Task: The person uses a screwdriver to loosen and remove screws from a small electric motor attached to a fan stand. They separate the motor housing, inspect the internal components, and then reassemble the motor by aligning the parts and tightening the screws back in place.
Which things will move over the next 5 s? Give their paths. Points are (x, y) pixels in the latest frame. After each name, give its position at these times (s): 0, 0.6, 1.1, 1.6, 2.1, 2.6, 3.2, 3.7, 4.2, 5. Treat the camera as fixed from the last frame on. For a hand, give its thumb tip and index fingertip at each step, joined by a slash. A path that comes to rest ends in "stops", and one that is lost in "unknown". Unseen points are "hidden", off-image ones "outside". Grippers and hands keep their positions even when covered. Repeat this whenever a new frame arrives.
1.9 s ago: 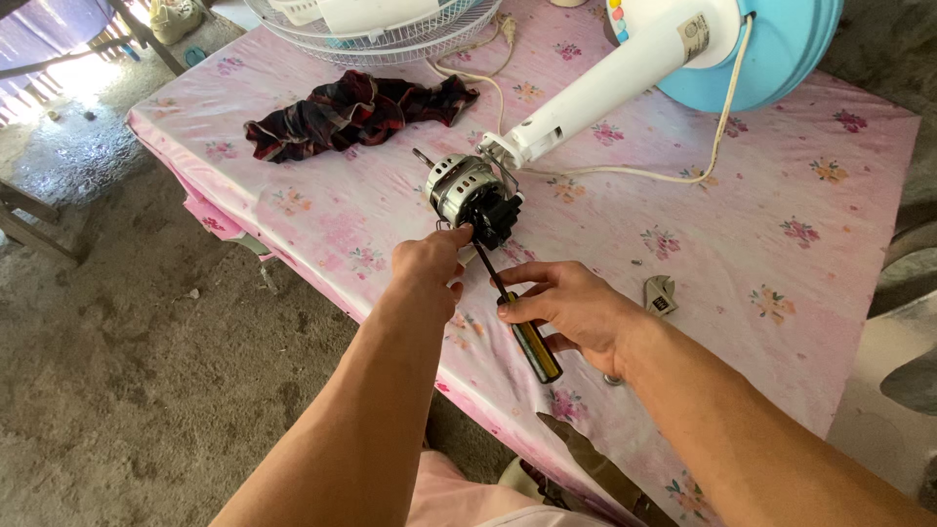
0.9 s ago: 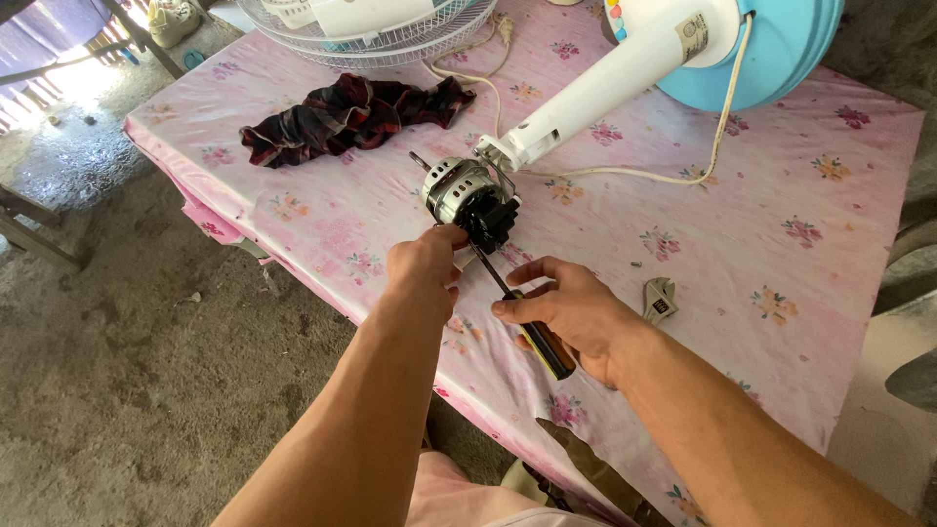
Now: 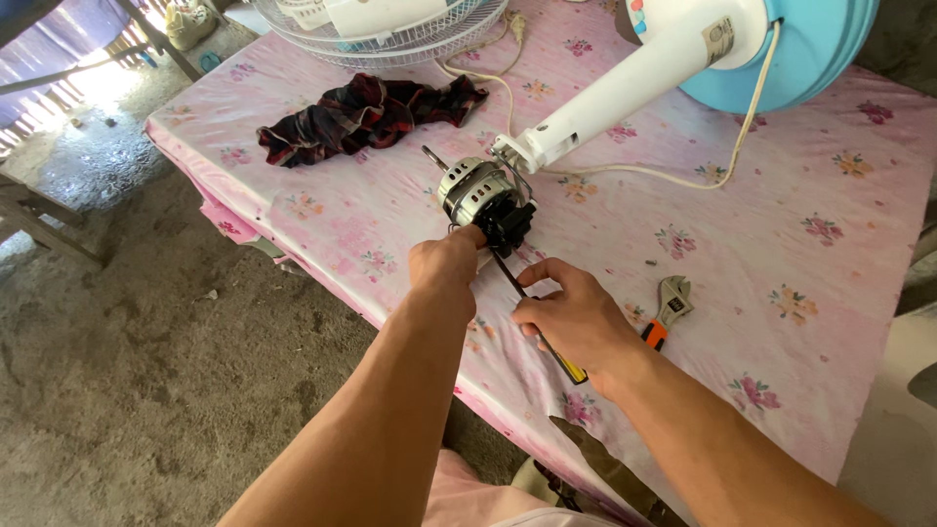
black and yellow screwdriver: (533, 315) (516, 317) (525, 314) (517, 315) (513, 316) (524, 313) (533, 314) (540, 311) (579, 337) (594, 313)
left hand: (480, 228)/(470, 250) (473, 227)/(467, 248) (475, 227)/(470, 247) (477, 226)/(469, 245) (459, 244)/(451, 244) (460, 237)/(455, 248) (477, 234)/(481, 243) (483, 237)/(477, 262) (506, 258)/(501, 266) (511, 272)/(486, 175)
right hand: (516, 313)/(515, 292) (501, 316)/(504, 302) (524, 315)/(509, 303) (524, 305)/(500, 330) (518, 305)/(495, 330) (525, 323)/(525, 316) (528, 343)/(528, 316) (534, 340)/(536, 314) (579, 369)/(568, 344) (588, 330)/(584, 331)

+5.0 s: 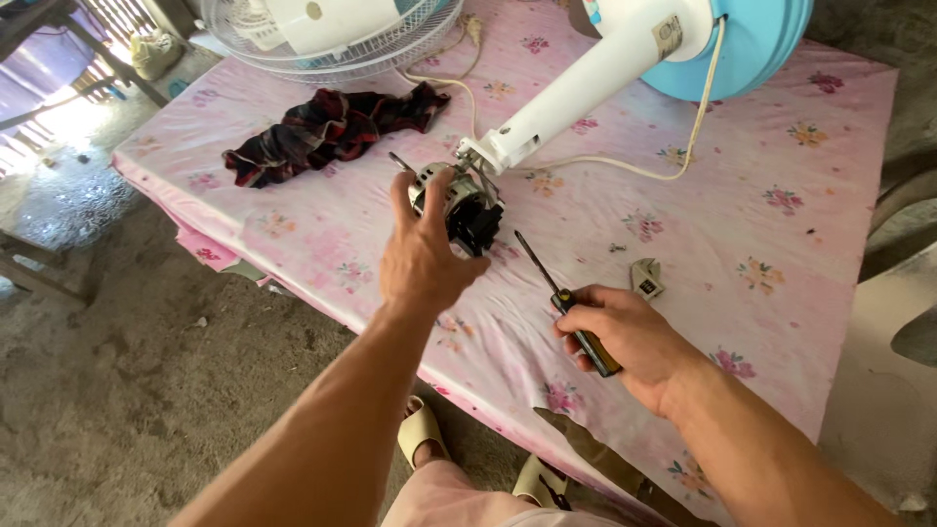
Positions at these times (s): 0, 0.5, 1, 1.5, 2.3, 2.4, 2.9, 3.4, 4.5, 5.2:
black and yellow screwdriver: (565, 303) (561, 277) (534, 242) (536, 232) (523, 224) (523, 222) (518, 219) (532, 240) (562, 284) (551, 271)
silver and black fan motor: (460, 208) (461, 175) (427, 149) (430, 147) (405, 140) (404, 140) (403, 141) (439, 163) (468, 178) (431, 174)
white fan stand with blue base: (638, 47) outside outside outside outside outside outside outside (554, 2) (592, 8)
left hand: (483, 270)/(448, 178) (475, 203)/(441, 154) (402, 108)/(412, 121) (424, 120)/(397, 129) (364, 79)/(381, 144) (361, 83)/(392, 137) (352, 107)/(385, 127) (417, 143)/(413, 143) (511, 199)/(420, 177) (456, 183)/(406, 152)
right hand: (560, 320)/(558, 321) (554, 295)/(550, 293) (535, 265)/(525, 275) (535, 252)/(526, 260) (522, 241)/(514, 257) (522, 238)/(512, 252) (519, 236)/(509, 249) (527, 246)/(515, 253) (549, 280)/(534, 267) (545, 299)/(530, 274)

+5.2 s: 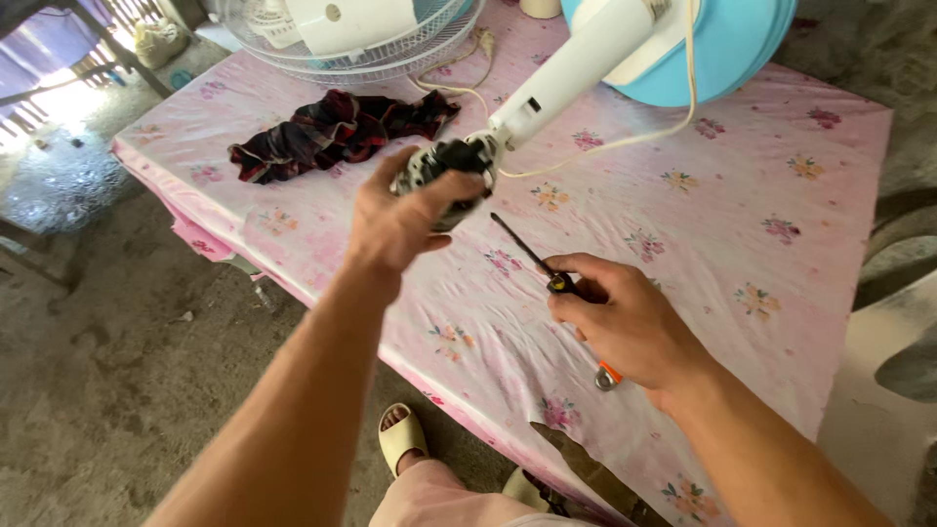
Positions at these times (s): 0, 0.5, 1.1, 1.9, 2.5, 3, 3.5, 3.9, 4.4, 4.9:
black and yellow screwdriver: (558, 281) (544, 257) (531, 269) (512, 243) (529, 302) (543, 277) (540, 264) (551, 223) (527, 102) (430, 72)
silver and black fan motor: (445, 179) (430, 180) (435, 195) (440, 204) (452, 242) (453, 242) (451, 238) (428, 213) stops
white fan stand with blue base: (622, 29) (624, 29) (633, 43) (627, 43) (648, 79) (613, 54) (601, 35) (639, 54) (613, 7) outside
left hand: (471, 188)/(420, 156) (454, 202)/(406, 156) (461, 224)/(423, 174) (464, 243)/(425, 184) (469, 191)/(433, 207) (461, 194)/(446, 212) (459, 192)/(444, 211) (431, 162)/(451, 205) (392, 168)/(430, 197) (386, 173)/(429, 206)
right hand: (550, 308)/(536, 282) (543, 257)/(525, 257) (531, 259)/(513, 275) (517, 241)/(519, 249) (536, 285)/(508, 304) (548, 259)/(526, 286) (530, 269)/(534, 255) (573, 214)/(559, 220) (515, 77)/(533, 34) (414, 36)/outside

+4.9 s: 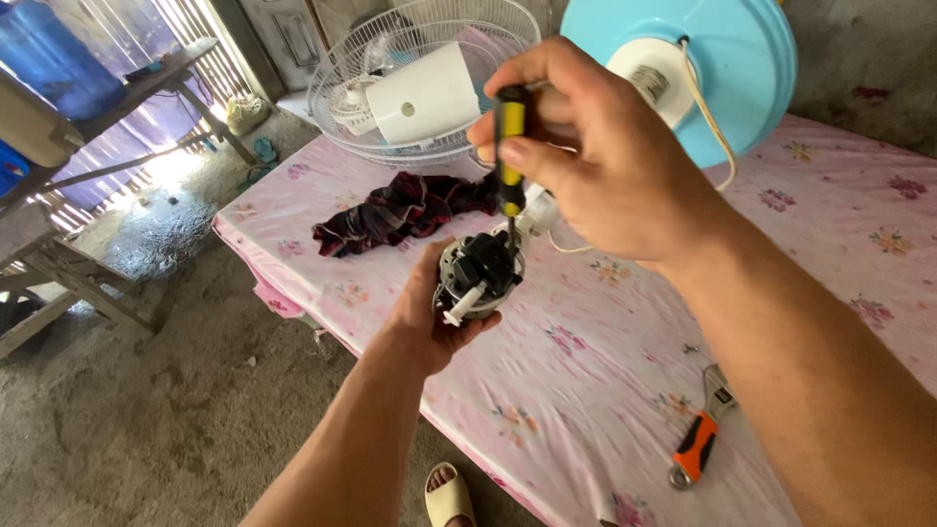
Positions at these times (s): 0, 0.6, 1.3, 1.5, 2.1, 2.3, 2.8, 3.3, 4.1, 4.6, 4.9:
black and yellow screwdriver: (511, 176) (505, 155) (513, 155) (510, 156) (508, 154) (502, 154) (502, 148) (497, 147) (470, 151) (485, 163) (500, 146)
white fan stand with blue base: (651, 88) (651, 80) (663, 83) (662, 82) (667, 83) (665, 81) (653, 79) (650, 78) (631, 89) (637, 95) (645, 99)
left hand: (447, 239)/(484, 269) (434, 237)/(481, 271) (431, 236)/(480, 274) (435, 236)/(481, 273) (430, 236)/(479, 278) (427, 235)/(478, 275) (431, 233)/(479, 271) (433, 231)/(481, 272) (431, 238)/(481, 279) (437, 245)/(483, 280) (446, 245)/(486, 275)
right hand: (499, 146)/(496, 93) (540, 6)/(518, 71) (544, 6)/(523, 73) (540, 1)/(522, 71) outside/(519, 67) outside/(510, 72) outside/(500, 71) outside/(496, 69) (472, 20)/(446, 92) (498, 29)/(476, 99) (501, 44)/(500, 118)

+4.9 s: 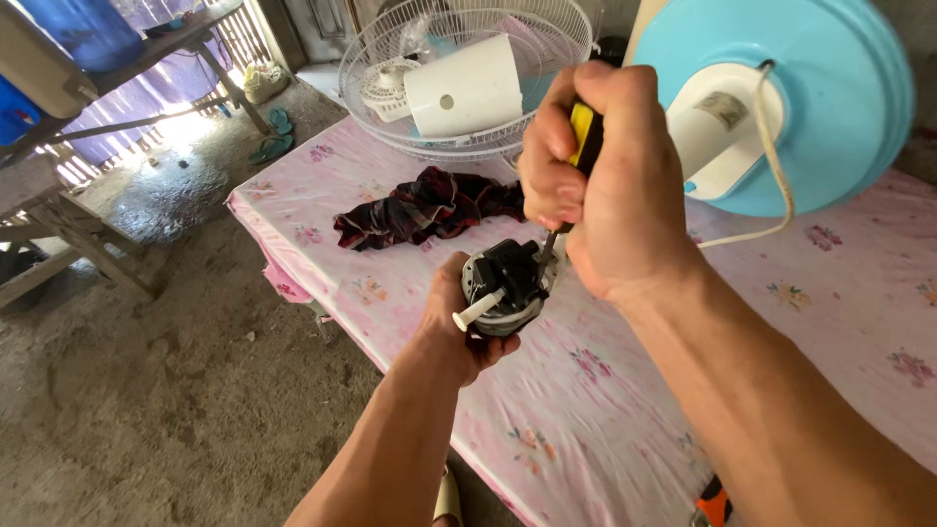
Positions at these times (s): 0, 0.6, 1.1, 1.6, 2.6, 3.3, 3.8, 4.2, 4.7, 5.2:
black and yellow screwdriver: (577, 179) (540, 181) (466, 135) (463, 146) (475, 159) (479, 154) (489, 166) (498, 165) (486, 158) (467, 146)
silver and black fan motor: (504, 288) (495, 287) (496, 276) (488, 273) (489, 277) (486, 276) (489, 280) (487, 276) stops
white fan stand with blue base: (712, 126) (711, 135) (696, 115) (724, 147) (710, 166) (715, 179) (719, 191) (726, 196) (736, 220) (736, 216)
left hand: (477, 257)/(518, 292) (463, 250)/(510, 292) (457, 244)/(501, 273) (459, 245)/(501, 287) (466, 245)/(506, 288) (458, 242)/(496, 289) (467, 248)/(503, 293) (462, 239)/(499, 285) stops
right hand: (596, 69)/(580, 148) (544, 78)/(532, 125) outside/(458, 106) outside/(484, 72) (532, 17)/(483, 97) (501, 15)/(495, 65) (522, 30)/(500, 81) (531, 35)/(534, 70) (534, 12)/(505, 72) (499, 12)/(484, 81)

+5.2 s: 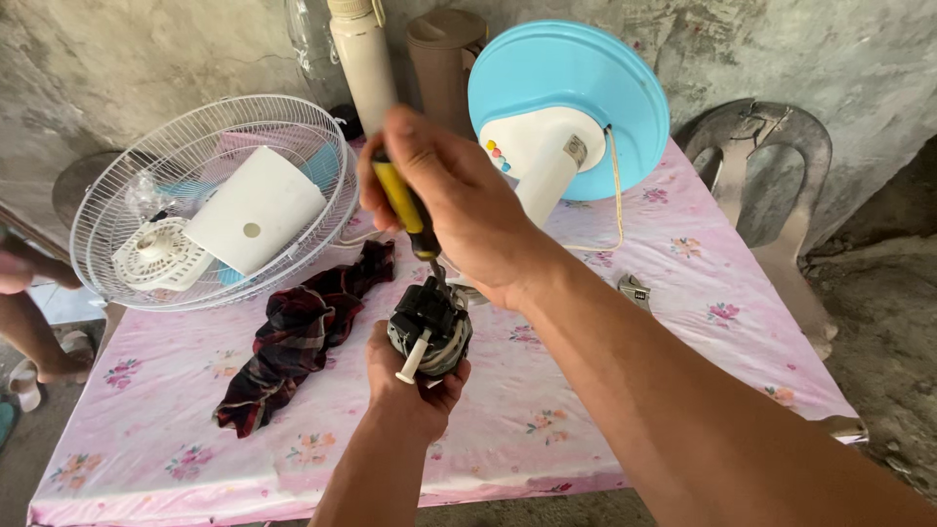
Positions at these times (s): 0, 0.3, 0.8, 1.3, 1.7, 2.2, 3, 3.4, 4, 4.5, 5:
black and yellow screwdriver: (417, 227) (424, 232) (406, 227) (408, 215) (420, 207) (415, 212) (415, 215) (405, 217) (451, 214) (540, 221) (610, 297)
silver and black fan motor: (429, 331) (430, 329) (424, 326) (430, 328) (428, 327) (429, 324) (430, 324) (427, 326) (432, 331) (433, 328) (460, 342)
white fan stand with blue base: (556, 162) (558, 164) (556, 162) (555, 165) (554, 160) (557, 163) (558, 163) (559, 166) (566, 152) (546, 124) (546, 154)
left hand: (389, 320)/(444, 329) (392, 318)/(446, 326) (382, 317)/(442, 323) (391, 317)/(448, 325) (390, 317)/(445, 326) (392, 317)/(446, 326) (384, 318)/(446, 329) (385, 317)/(445, 328) (391, 320)/(449, 333) (393, 312)/(433, 315) (415, 335)/(431, 338)
right hand: (401, 117)/(381, 175) (403, 120)/(389, 157) (371, 122)/(363, 161) (397, 109)/(359, 163) (425, 95)/(390, 140) (412, 92)/(373, 139) (398, 129)/(384, 147) (386, 136)/(368, 156) (449, 146)/(431, 150) (551, 192)/(562, 170) (638, 283)/(647, 293)

